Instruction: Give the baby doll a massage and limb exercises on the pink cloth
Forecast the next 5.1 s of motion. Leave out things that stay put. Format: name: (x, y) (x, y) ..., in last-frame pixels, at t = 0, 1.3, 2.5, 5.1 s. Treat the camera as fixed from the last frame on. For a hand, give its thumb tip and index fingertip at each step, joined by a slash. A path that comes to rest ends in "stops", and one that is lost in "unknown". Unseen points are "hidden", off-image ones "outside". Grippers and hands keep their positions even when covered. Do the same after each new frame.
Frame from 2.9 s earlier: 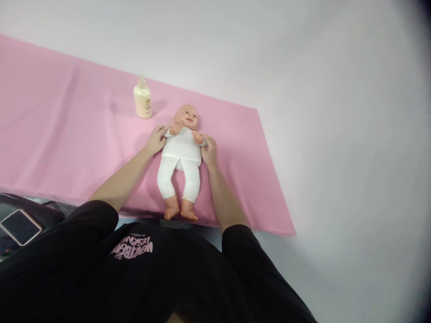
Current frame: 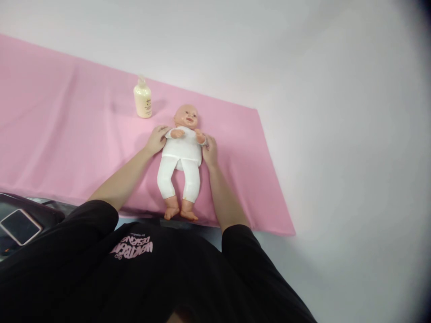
left hand: (167, 137)/(172, 129) (158, 124)/(155, 120) (166, 130)/(164, 123) (168, 132)/(167, 123)
right hand: (203, 144)/(200, 133) (214, 139)/(223, 124) (207, 140)/(210, 132) (203, 139)/(206, 128)

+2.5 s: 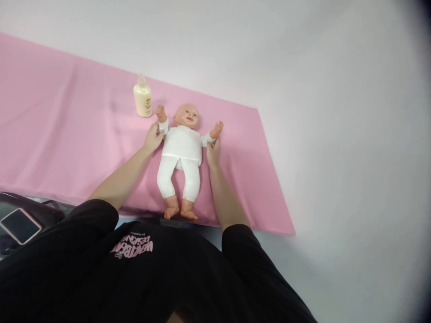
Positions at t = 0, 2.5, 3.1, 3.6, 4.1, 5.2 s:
left hand: (166, 129)/(164, 123) (168, 131)/(167, 122) (166, 136)/(171, 125) (163, 125)/(160, 120) (158, 123)/(153, 119) (170, 134)/(172, 124)
right hand: (207, 139)/(210, 132) (203, 139)/(206, 127) (201, 142)/(202, 131) (210, 138)/(219, 128) unknown

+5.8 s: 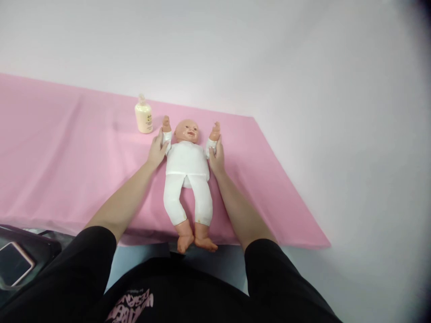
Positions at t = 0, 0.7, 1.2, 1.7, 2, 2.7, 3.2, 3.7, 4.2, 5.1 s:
left hand: (170, 140)/(163, 128) (172, 143)/(166, 133) (180, 156)/(177, 147) (172, 143)/(165, 131) (168, 145)/(164, 138) (173, 142)/(166, 127) (172, 148)/(169, 142) (169, 141)/(166, 138) (172, 144)/(169, 135) (170, 144)/(168, 135)
right hand: (210, 146)/(218, 133) (206, 146)/(212, 139) (199, 155)/(206, 138) (208, 146)/(212, 135) (207, 149)/(209, 140) (204, 146)/(221, 129) (204, 149)/(213, 137) (210, 147)/(217, 134) (206, 149)/(214, 133) (204, 148)/(209, 139)

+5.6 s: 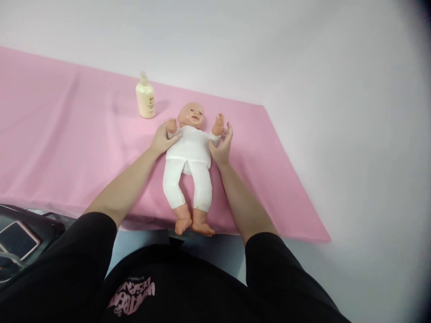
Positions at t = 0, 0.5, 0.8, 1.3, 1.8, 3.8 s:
left hand: (182, 136)/(176, 126) (179, 131)/(176, 119) (174, 129)/(167, 113) (174, 132)/(168, 122) (181, 137)/(177, 128) (177, 127)/(171, 112)
right hand: (207, 137)/(225, 120) (206, 139)/(217, 122) (211, 134)/(222, 118) (207, 137)/(218, 125) (203, 140)/(212, 123) (211, 134)/(222, 119)

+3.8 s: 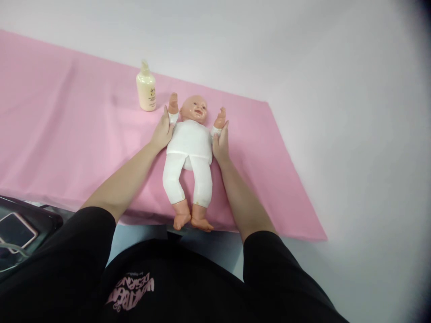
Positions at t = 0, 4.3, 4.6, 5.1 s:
left hand: (178, 121)/(173, 105) (183, 129)/(178, 112) (183, 128)/(178, 118) (176, 121)/(169, 107)
right hand: (214, 129)/(225, 114) (210, 134)/(225, 117) (212, 136)/(219, 122) (216, 131)/(224, 115)

